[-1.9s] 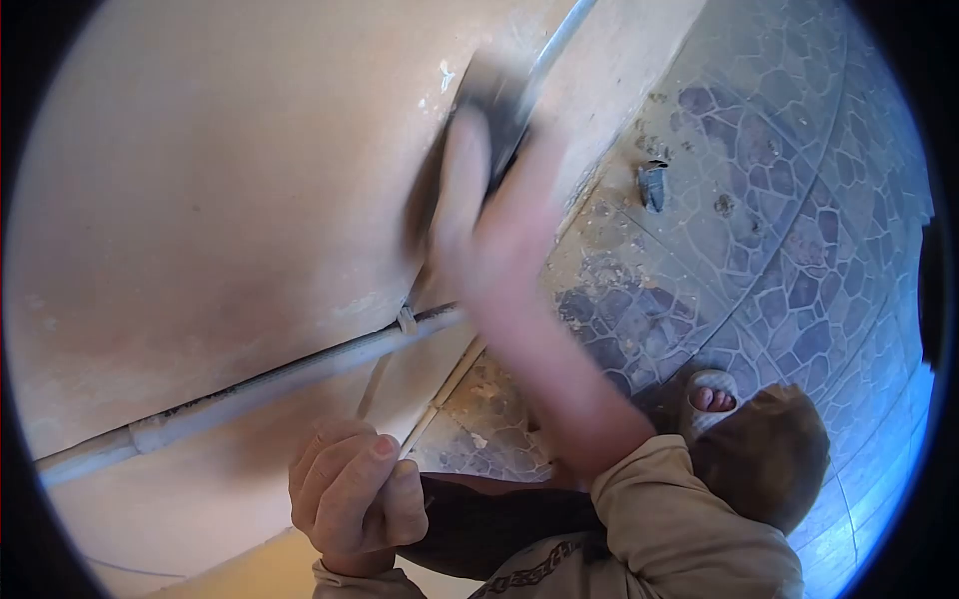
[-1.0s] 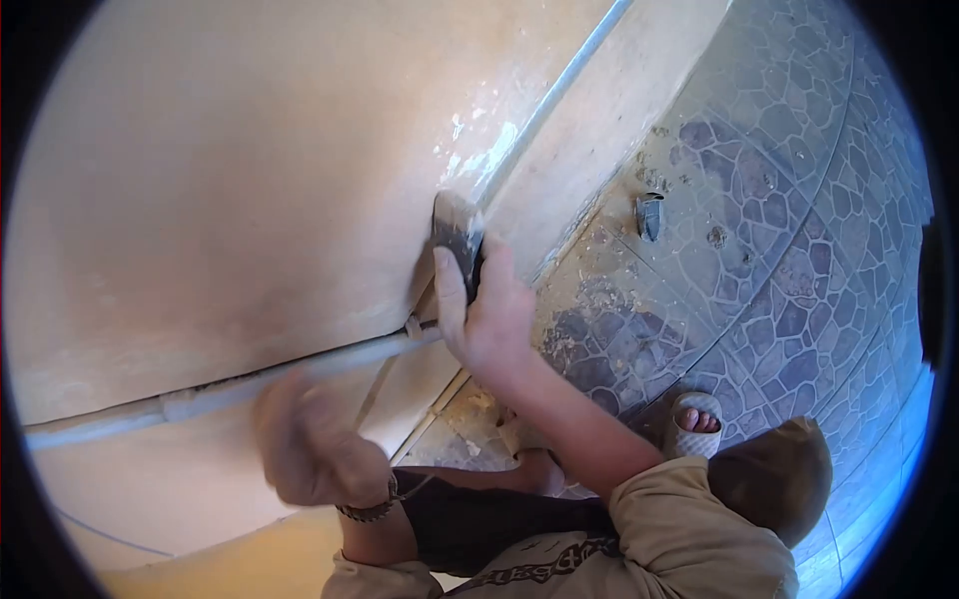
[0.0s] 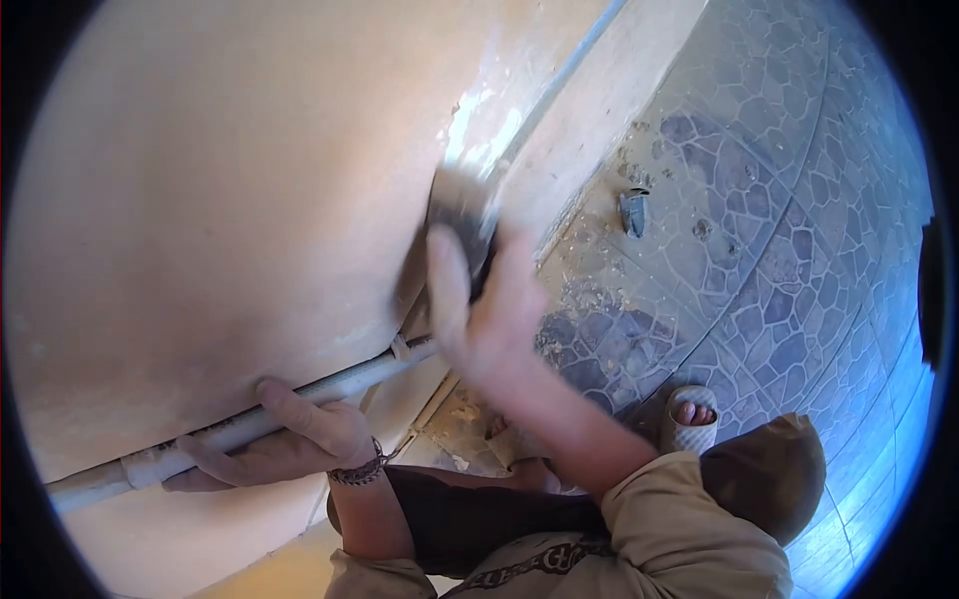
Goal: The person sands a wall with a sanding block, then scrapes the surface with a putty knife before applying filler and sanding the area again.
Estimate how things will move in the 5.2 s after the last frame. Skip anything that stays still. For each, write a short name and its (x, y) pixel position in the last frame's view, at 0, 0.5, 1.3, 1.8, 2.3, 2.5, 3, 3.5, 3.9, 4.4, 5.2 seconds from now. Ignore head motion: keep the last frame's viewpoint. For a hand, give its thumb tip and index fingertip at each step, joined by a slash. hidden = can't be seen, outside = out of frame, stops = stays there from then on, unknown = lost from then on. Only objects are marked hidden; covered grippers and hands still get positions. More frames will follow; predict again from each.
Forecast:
sanding block wrapped in dark sandpaper: (458, 240) (484, 189) (459, 245) (514, 148) (457, 259) (504, 208) (494, 199) (475, 209) (437, 268) (476, 196) (471, 200)
left hand: (262, 375)/(162, 421) (282, 377)/(195, 403) (284, 372)/(212, 380) (294, 369)/(229, 381) (289, 369)/(225, 384) (295, 366)/(225, 383) (294, 360)/(229, 380) (292, 377)/(238, 380) (305, 386)/(244, 374) (307, 385)/(253, 379) (300, 379)/(248, 376)
right hand: (447, 219)/(487, 177) (466, 175)/(497, 158) (460, 204)/(502, 169) (492, 148)/(522, 143) (448, 227)/(482, 193) (485, 180)/(517, 173) (481, 182)/(508, 160) (468, 181)/(512, 153) (428, 240)/(470, 208) (448, 185)/(486, 182) (447, 199)/(485, 191)

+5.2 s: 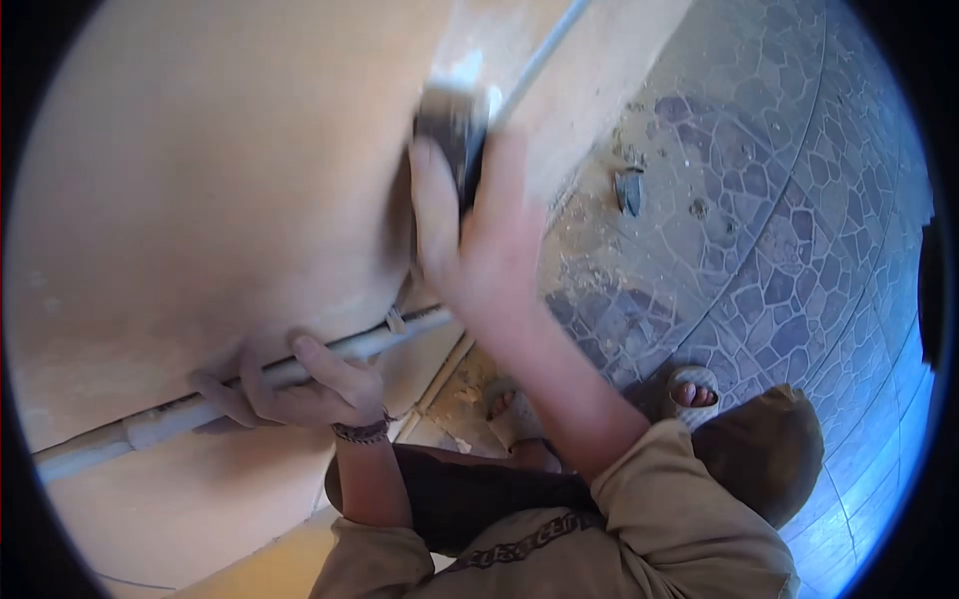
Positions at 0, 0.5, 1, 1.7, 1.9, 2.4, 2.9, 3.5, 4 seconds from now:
sanding block wrapped in dark sandpaper: (448, 168) (399, 260) (494, 148) (422, 239) (523, 118) (427, 256) (394, 262) (500, 75) (716, 50)
left hand: (292, 341)/(244, 340) (320, 335)/(264, 326) (321, 362)/(268, 335) (338, 373)/(281, 332) (345, 395)/(286, 337) (353, 366)/(294, 327) (351, 382)/(274, 401) (242, 484)/(161, 487) (409, 339)/(325, 280)
right hand: (424, 167)/(462, 160) (390, 207)/(431, 179) (489, 115)/(515, 113) (411, 223)/(445, 200) (505, 105)/(530, 109) (401, 260)/(433, 230) (378, 267)/(407, 222) (464, 64)/(509, 74) (763, 30)/(744, 33)

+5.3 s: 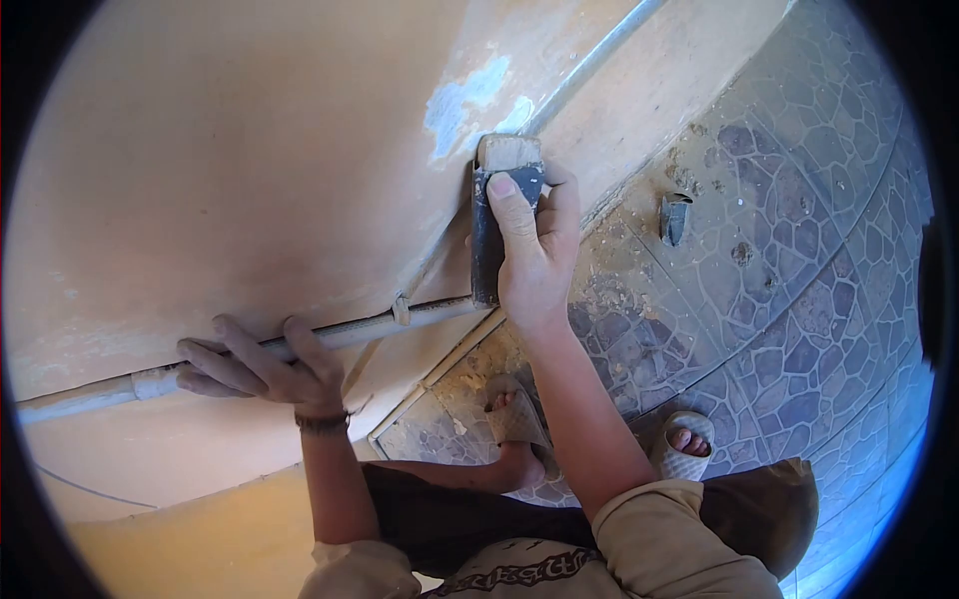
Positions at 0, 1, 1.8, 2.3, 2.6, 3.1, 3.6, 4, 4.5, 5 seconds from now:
sanding block wrapped in dark sandpaper: (505, 214) (526, 237) (472, 332) (440, 360) (312, 335) (206, 422) (259, 389) (257, 355) (257, 346) (267, 344)
small folded piece of dark sandpaper: (674, 217) (674, 217) (671, 191) (603, 202) (552, 192) (492, 133) (511, 89) (561, 140) (559, 178) (562, 174)
left hand: (288, 320)/(212, 311) (381, 380)/(316, 334) (462, 358)/(463, 336) (428, 372)/(453, 344) (320, 359)/(293, 323) (237, 408)/(175, 405) (274, 370)/(237, 342) (277, 356)/(254, 331) (281, 352)/(242, 330) (282, 355)/(257, 334)
right hand: (504, 179)/(514, 162) (541, 195)/(571, 145) (689, 192)/(700, 180) (629, 175)/(603, 132) (554, 162)/(552, 123) (508, 95)/(508, 80) (527, 58)/(555, 16) (559, 157)/(579, 115) (571, 156)/(560, 113) (585, 154)/(553, 109)

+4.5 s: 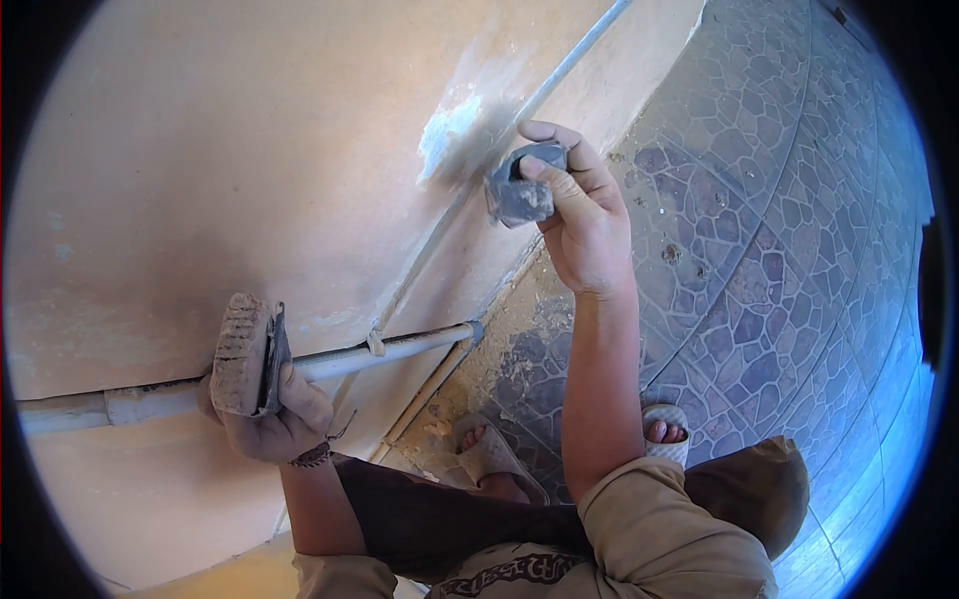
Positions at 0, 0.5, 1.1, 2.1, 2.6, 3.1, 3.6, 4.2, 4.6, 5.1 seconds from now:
small folded piece of dark sandpaper: (524, 184) (527, 180) (494, 204) (466, 161) (483, 123) (479, 151) (524, 98) (521, 94) (496, 119) (505, 112)
left hand: (278, 364)/(234, 344) (283, 363)/(254, 344) (284, 363)/(255, 343) (278, 371)/(257, 343) (277, 369)/(249, 345) (285, 363)/(254, 341) (278, 367)/(250, 340) (277, 365)/(242, 350) (274, 360)/(246, 331) (273, 364)/(233, 346)
right hand: (534, 165)/(522, 136) (544, 162)/(518, 132) (492, 191)/(496, 143) (472, 128)/(475, 128) (484, 90)/(492, 96) (489, 120)/(496, 126) (518, 74)/(531, 82) (512, 70)/(526, 77) (495, 88)/(508, 98) (500, 86)/(510, 96)

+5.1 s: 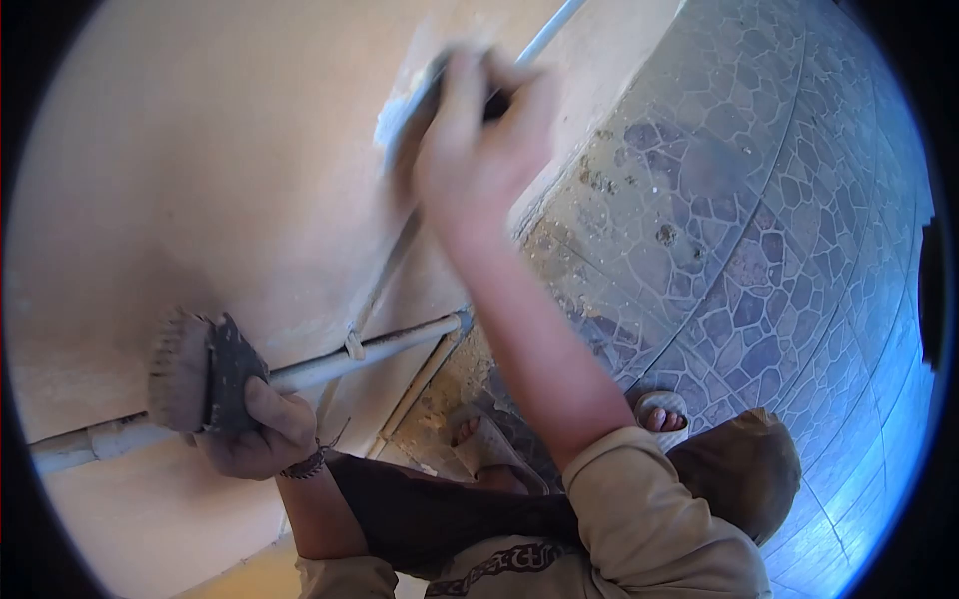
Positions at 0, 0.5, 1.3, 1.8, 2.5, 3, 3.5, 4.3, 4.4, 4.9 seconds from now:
sanding block wrapped in dark sandpaper: (207, 379) (208, 340) (217, 313) (221, 313) (248, 307) (266, 315) (264, 315) (257, 309) stops
small folded piece of dark sandpaper: (468, 90) (504, 64) (449, 138) (486, 119) (482, 126) (474, 178) (456, 183) (454, 161) (416, 209) (467, 114)
left hand: (241, 386)/(201, 369) (240, 365)/(187, 371) (242, 332)/(196, 342) (249, 338)/(205, 347) (271, 338)/(220, 343) (280, 344)/(229, 341) (278, 344)/(224, 344) (283, 349)/(224, 347) (278, 342)/(217, 342) (282, 348)/(221, 350)
right hand: (464, 62)/(476, 71) (495, 42)/(510, 53) (437, 110)/(451, 120) (471, 104)/(479, 116) (475, 104)/(478, 116) (435, 153)/(460, 155) (427, 153)/(434, 158) (414, 142)/(429, 145) (378, 183)/(393, 181) (419, 94)/(436, 106)

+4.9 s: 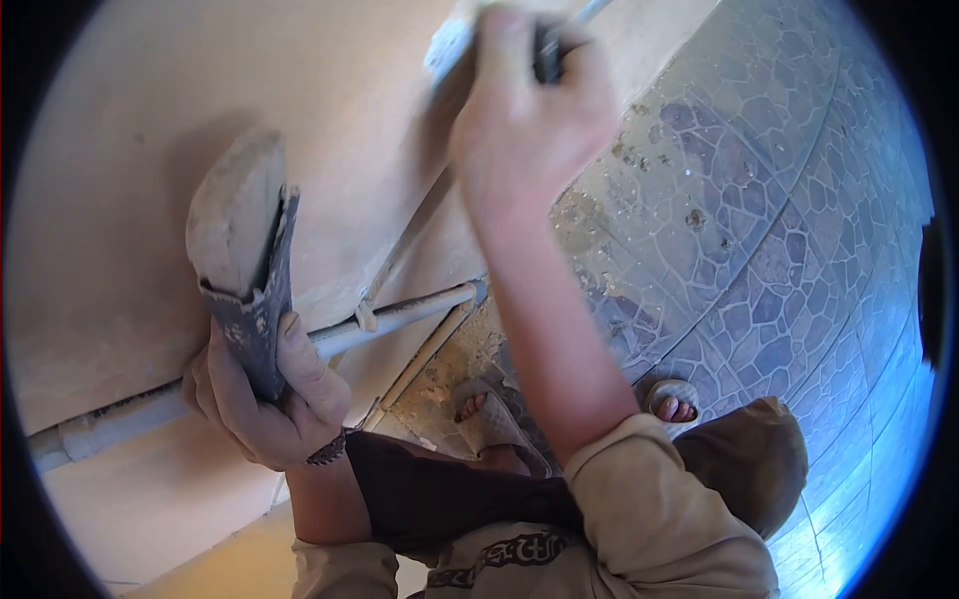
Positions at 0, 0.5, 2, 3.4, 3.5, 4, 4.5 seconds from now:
sanding block wrapped in dark sandpaper: (247, 277) (236, 281) (266, 286) (277, 281) (287, 286) (302, 286) (300, 275)
small folded piece of dark sandpaper: (539, 52) (528, 30) (585, 53) (543, 29) (594, 35) outside (633, 3)
left hand: (284, 323)/(207, 325) (279, 316)/(205, 321) (289, 321)/(220, 318) (304, 319)/(237, 311) (309, 321)/(243, 314) (315, 325)/(253, 313) (311, 315)/(254, 308)
right hand: (485, 20)/(501, 38) (438, 35)/(461, 46) (566, 10)/(577, 31) outside/(519, 4) outside/(568, 9) outside outside

